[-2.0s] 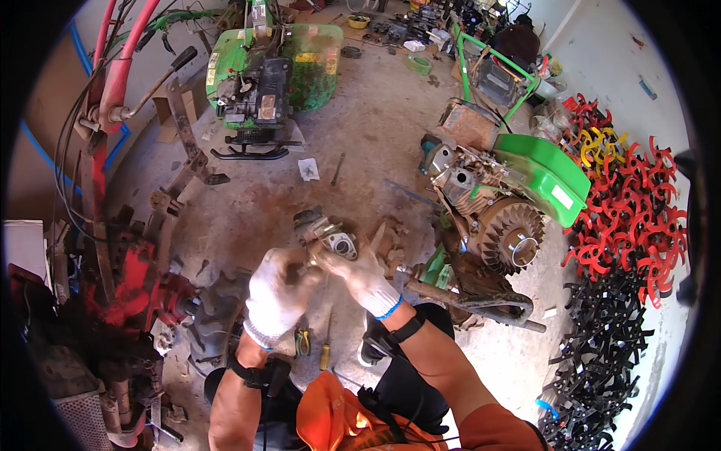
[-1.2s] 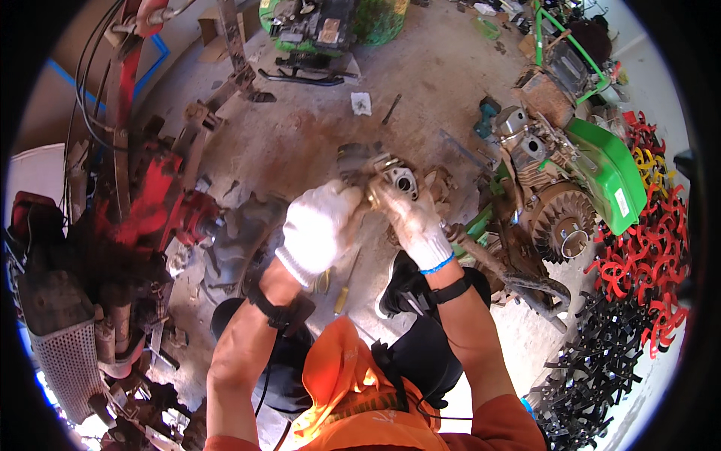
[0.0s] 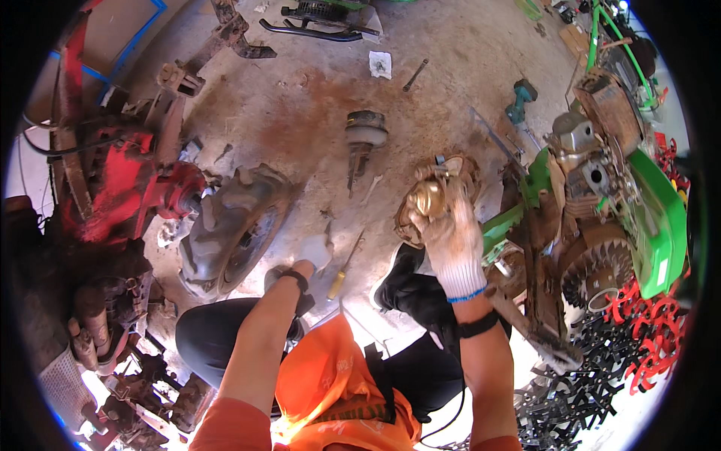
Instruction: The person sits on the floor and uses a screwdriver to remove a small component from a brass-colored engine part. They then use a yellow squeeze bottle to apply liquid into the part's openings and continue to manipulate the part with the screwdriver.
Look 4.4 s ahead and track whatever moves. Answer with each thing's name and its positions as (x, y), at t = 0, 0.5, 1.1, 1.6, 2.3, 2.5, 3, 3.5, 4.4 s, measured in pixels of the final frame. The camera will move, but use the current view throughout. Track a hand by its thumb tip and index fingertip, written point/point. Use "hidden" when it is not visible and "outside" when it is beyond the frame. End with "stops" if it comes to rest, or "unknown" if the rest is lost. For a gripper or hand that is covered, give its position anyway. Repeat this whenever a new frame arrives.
carburetor with brass-colored bowl: (430, 194) (435, 215) (420, 180) (396, 167) (394, 153) (400, 153) (411, 160) (425, 166) (438, 198)
silver open-end wrench: (372, 189) (374, 178) (379, 156) (344, 303) (256, 253) (360, 310) (417, 277) (311, 210) hidden
left hand: (333, 243)/(328, 241) (367, 203)/(366, 197) (365, 179)/(364, 172) (337, 229)/(337, 231) (303, 230)/(312, 206) (343, 255)/(347, 239) (354, 248)/(364, 234) (318, 213)/(323, 192) (312, 256)/(306, 255)
right hand: (457, 194)/(439, 177) (463, 212)/(437, 201) (442, 181)/(423, 168) (435, 150)/(404, 136) (432, 134)/(398, 126) (440, 133)/(398, 124) (448, 143)/(400, 127) (456, 149)/(428, 139) (472, 188)/(449, 171)

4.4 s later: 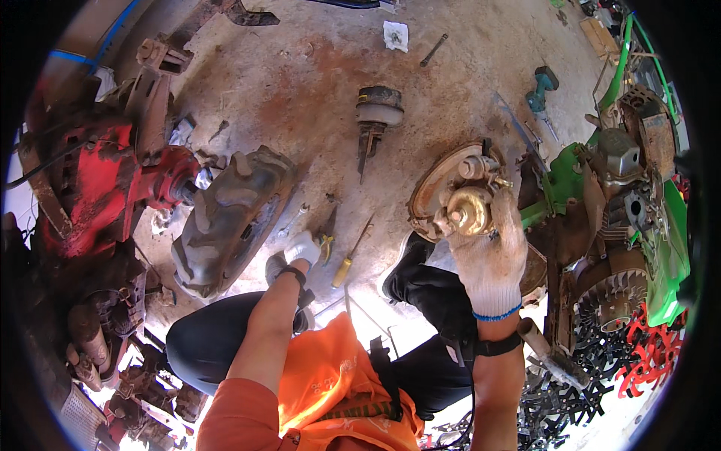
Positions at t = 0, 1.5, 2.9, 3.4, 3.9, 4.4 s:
carburetor with brass-colored bowl: (471, 204) (424, 174) (440, 183) (441, 169) (430, 183) (439, 202)
small metal socket wrench: hidden (398, 226) (423, 235) (401, 218) (408, 215) (413, 237)
left hand: (316, 239)/(309, 238) (392, 248)/(423, 259) (408, 259)/(434, 274) (394, 230)/(424, 261) (398, 240)/(411, 264) (408, 267)/(403, 253)
right hand: (510, 197)/(486, 174) (465, 163)/(416, 142) (485, 178)/(441, 144) (461, 167)/(448, 129) (450, 167)/(427, 146) (466, 179)/(443, 169)

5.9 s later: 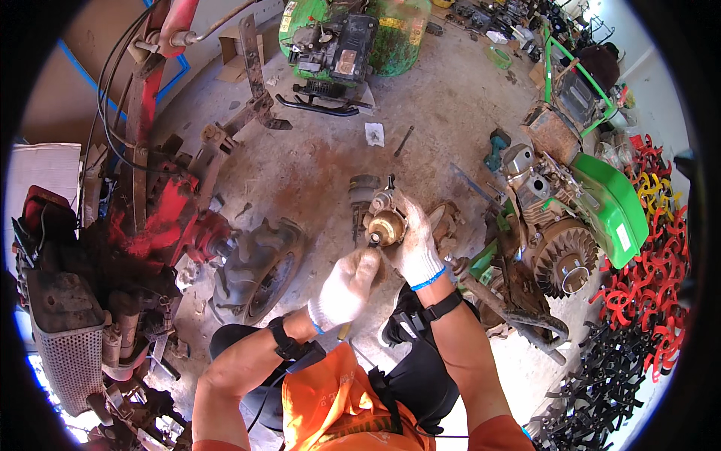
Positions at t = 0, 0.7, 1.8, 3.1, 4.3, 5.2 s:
carburetor with brass-colored bowl: (386, 223) (406, 212) (388, 215) (399, 232) (375, 238) (354, 253)
small metal socket wrench: (374, 242) (350, 227) hidden hidden hidden hidden
small metal shaft with black lever: hidden hidden hidden hidden (319, 214) (292, 200)
left hand: (372, 251)/(378, 279) (353, 237)/(365, 256) (314, 304)/(312, 302) (330, 266)/(329, 259) (303, 221)/(304, 205) (277, 208)/(275, 195)
right hand: (396, 193)/(381, 195) (426, 188)/(402, 192) (421, 195)/(391, 194) (409, 227)/(406, 216) (382, 208)/(365, 218) (332, 259)/(333, 252)

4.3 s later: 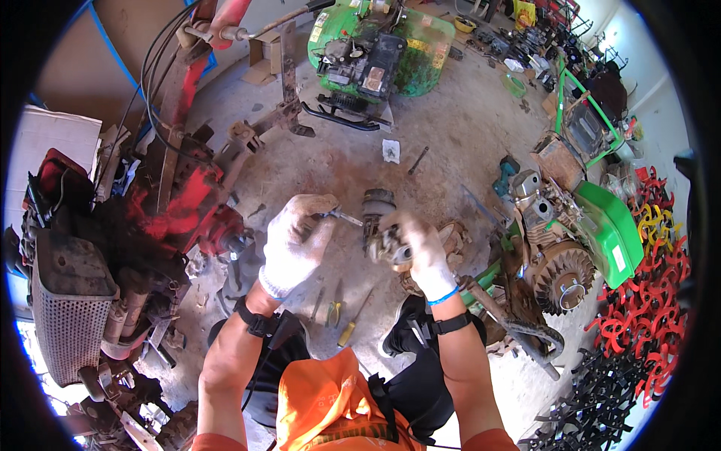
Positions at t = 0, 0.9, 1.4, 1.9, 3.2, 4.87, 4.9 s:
carburetor with brass-colored bowl: (392, 245) (370, 258) (384, 244) (390, 245) (393, 246) (390, 253) (390, 253)
small metal shaft with black lever: (345, 216) (320, 201) (351, 228) (361, 232) (389, 230) stops
left hand: (329, 222)/(331, 207) (304, 207)/(304, 194) (336, 229)/(338, 217) (352, 239)/(357, 217) (377, 240)/(381, 224) stops
right hand: (402, 217)/(384, 225) (349, 262)/(351, 254) (358, 252)/(363, 237) (367, 241)/(375, 231) (407, 227)/(396, 216) (375, 269)/(386, 223) (374, 270)/(385, 224)

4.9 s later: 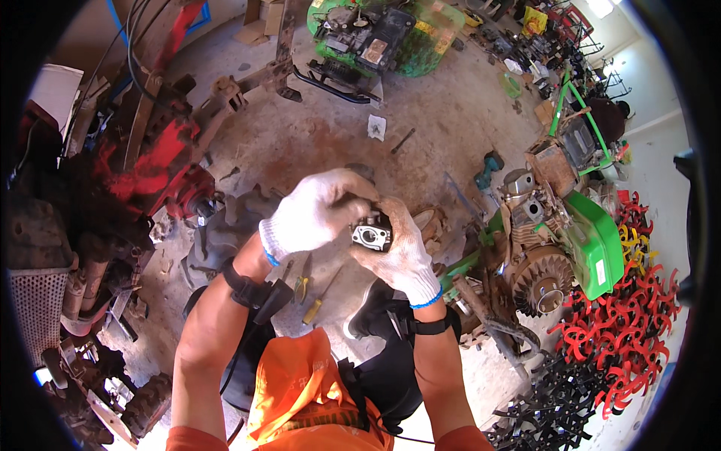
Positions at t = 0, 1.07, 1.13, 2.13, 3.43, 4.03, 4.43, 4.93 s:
carburetor with brass-colored bowl: (372, 233) (373, 239) (374, 238) (369, 243) (368, 245) (368, 245) (363, 249) (369, 242)
small metal shaft with black lever: (374, 214) (372, 215) (372, 215) (368, 230) hidden hidden (350, 215) (360, 216)
left hand: (363, 211)/(373, 201) (359, 201)/(370, 192) (362, 205)/(373, 198) (362, 217)/(366, 213) (356, 224)/(372, 225) (357, 221)/(374, 220) (341, 199)/(358, 194) (349, 200)/(342, 198)
right hand: (353, 250)/(370, 202) (354, 264)/(380, 185) (355, 263)/(381, 184) (353, 266)/(377, 184) (349, 268)/(370, 186) (349, 270)/(368, 189) (349, 278)/(357, 208) (359, 265)/(376, 189)

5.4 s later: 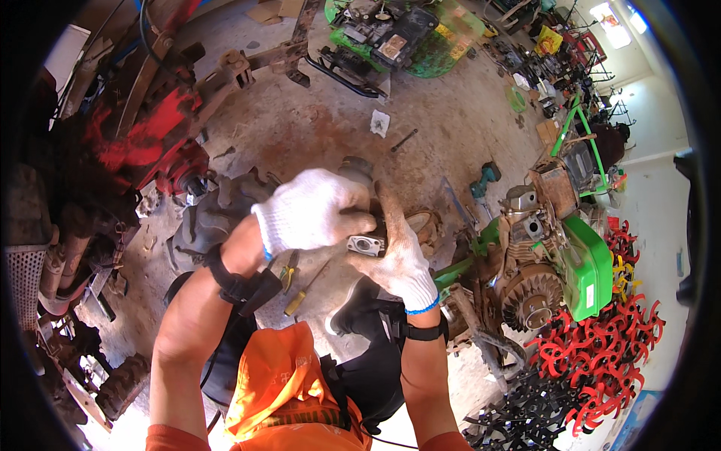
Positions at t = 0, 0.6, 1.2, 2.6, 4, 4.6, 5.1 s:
left hand: (368, 225)/(362, 211) (358, 225)/(365, 215) (358, 216)/(361, 205) (365, 212)/(367, 209) (348, 211)/(362, 205) (360, 223)/(376, 219) (361, 229)/(372, 223)
right hand: (352, 258)/(382, 184) (350, 261)/(382, 184) (351, 273)/(381, 188) (348, 272)/(367, 217) (355, 269)/(376, 202) (353, 270)/(371, 195) (353, 267)/(377, 186)

